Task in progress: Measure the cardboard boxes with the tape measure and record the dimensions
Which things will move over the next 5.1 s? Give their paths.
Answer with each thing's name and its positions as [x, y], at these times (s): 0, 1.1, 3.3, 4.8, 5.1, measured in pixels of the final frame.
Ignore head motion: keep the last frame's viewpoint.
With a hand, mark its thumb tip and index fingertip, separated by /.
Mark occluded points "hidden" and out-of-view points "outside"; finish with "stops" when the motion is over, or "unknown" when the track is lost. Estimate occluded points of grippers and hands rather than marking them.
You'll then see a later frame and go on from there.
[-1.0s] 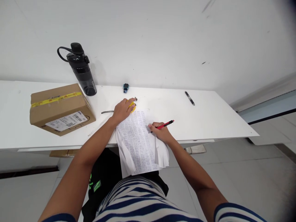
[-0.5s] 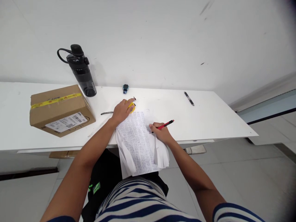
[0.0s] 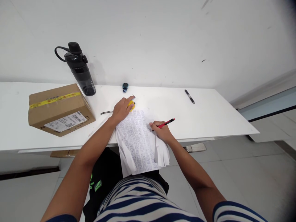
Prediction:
yellow tape measure: [131, 105] [131, 106] [128, 105] [79, 92] [76, 94]
red and black pen: [163, 125] [164, 124] [148, 127] stops
left hand: [132, 104]/[133, 97] [131, 104]/[132, 97] [130, 105]/[128, 99] [27, 114]/[27, 120] [29, 115]/[21, 124]
right hand: [150, 123]/[156, 131] [151, 123]/[159, 130] [153, 114]/[161, 97] [82, 96]/[76, 89] [79, 96]/[78, 90]

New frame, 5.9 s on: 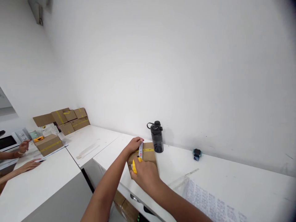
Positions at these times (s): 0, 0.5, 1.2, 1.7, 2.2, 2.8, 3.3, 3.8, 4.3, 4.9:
cardboard box with yellow tape: [146, 157] [146, 157] [146, 157] [140, 160] [146, 152] stops
yellow tape measure: [135, 166] [136, 165] [145, 149] [156, 137] [146, 146] [146, 144] [160, 142] [157, 141] [176, 164] [226, 181]
left hand: [143, 140]/[144, 141] [144, 142]/[142, 139] [140, 134]/[140, 137] [140, 146]/[138, 143] unknown
right hand: [134, 171]/[135, 162] [131, 170]/[136, 159] [146, 153]/[144, 141] [156, 138]/[160, 129] [144, 146]/[149, 136] [147, 147]/[145, 135] [161, 143]/[158, 134] [158, 144]/[155, 133] [171, 173]/[176, 161] [228, 214]/[239, 180]

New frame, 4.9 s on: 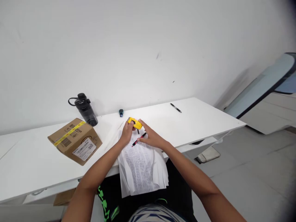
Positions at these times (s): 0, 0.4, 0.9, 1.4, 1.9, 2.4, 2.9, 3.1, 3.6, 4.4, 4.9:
red and black pen: [139, 139] [139, 139] [137, 127] [144, 129] [147, 132] [149, 134] [152, 135] [153, 137] [154, 137] [158, 140] [159, 142]
left hand: [132, 120]/[134, 122] [135, 126]/[131, 123] [137, 129]/[132, 121] [140, 131]/[139, 121] [140, 128]/[135, 122] [138, 127]/[135, 121] [142, 131]/[140, 123] [142, 129]/[141, 126] [143, 131]/[143, 126] [140, 127]/[135, 121] [138, 126]/[135, 122]
right hand: [138, 139]/[139, 119] [140, 138]/[137, 128] [149, 138]/[147, 139] [153, 139]/[149, 148] [148, 143]/[157, 149] [148, 142]/[156, 149] [149, 143]/[157, 150] stops

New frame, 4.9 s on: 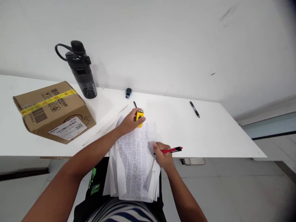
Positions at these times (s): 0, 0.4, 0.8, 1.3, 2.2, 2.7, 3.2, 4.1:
yellow tape measure: [140, 118] [141, 120] [138, 121] [131, 124] [32, 89] [88, 87] [85, 90] [83, 91]
red and black pen: [168, 151] [167, 148] [168, 149] [150, 136] [144, 129] stops
left hand: [145, 118]/[142, 111] [142, 125]/[144, 116] [141, 124]/[141, 116] [136, 119]/[134, 114] outside [5, 120]/[20, 132] unknown
right hand: [155, 143]/[161, 154] [153, 143]/[159, 154] [160, 140]/[155, 147] [150, 138]/[156, 129] [52, 93]/[62, 73] [87, 81]/[88, 77] [84, 83]/[86, 77] [72, 82]/[84, 80]

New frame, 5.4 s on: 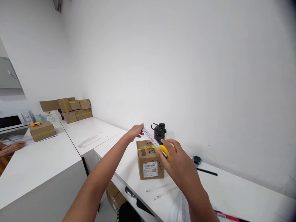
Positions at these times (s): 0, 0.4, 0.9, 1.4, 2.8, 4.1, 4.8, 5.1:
yellow tape measure: [164, 152] [160, 155] [156, 158] [153, 161] hidden [156, 152] [156, 149] [167, 141]
left hand: [145, 124]/[145, 132] [149, 133]/[146, 139] [150, 137]/[145, 143] [151, 138]/[147, 144] [151, 138]/[147, 144] [151, 138]/[147, 144] [155, 135]/[150, 140] [158, 152]/[154, 142]
right hand: [161, 150]/[161, 142] [154, 166]/[149, 159] [151, 168]/[147, 160] [149, 164]/[145, 153] [148, 158]/[146, 147] [155, 149]/[154, 138] [154, 147]/[157, 134] [163, 138]/[175, 127]

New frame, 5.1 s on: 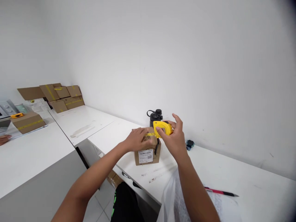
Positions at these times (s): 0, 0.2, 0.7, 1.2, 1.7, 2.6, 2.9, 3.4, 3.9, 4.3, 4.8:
cardboard box with yellow tape: [147, 149] [136, 144] [122, 161] [123, 163] [126, 158] [129, 156] [131, 153] [132, 154] [134, 149] stops
yellow tape measure: [162, 129] [163, 128] [118, 142] [122, 143] [151, 144] [151, 143] [155, 141] [137, 140] [116, 139] [174, 158] [198, 167]
red and black pen: [220, 192] [220, 192] [220, 192] [220, 192] [220, 192] [220, 192] [220, 192] [220, 192] [220, 192] [220, 192] [211, 175]
left hand: [153, 140]/[149, 130] [132, 153]/[127, 133] [114, 151]/[115, 144] [119, 152]/[116, 143] [120, 152]/[119, 144] [120, 151]/[118, 143] [121, 148]/[119, 141] [120, 149]/[119, 141] [119, 151]/[106, 145] [175, 159]/[167, 144] [205, 169]/[199, 161]
right hand: [159, 126]/[172, 114] [162, 126]/[171, 115] [118, 145]/[112, 134] [124, 147]/[118, 139] [153, 148]/[149, 139] [150, 145]/[147, 131] [175, 154]/[176, 139] [135, 144]/[134, 134] [115, 144]/[113, 133] [192, 173]/[187, 151] [223, 182]/[218, 178]

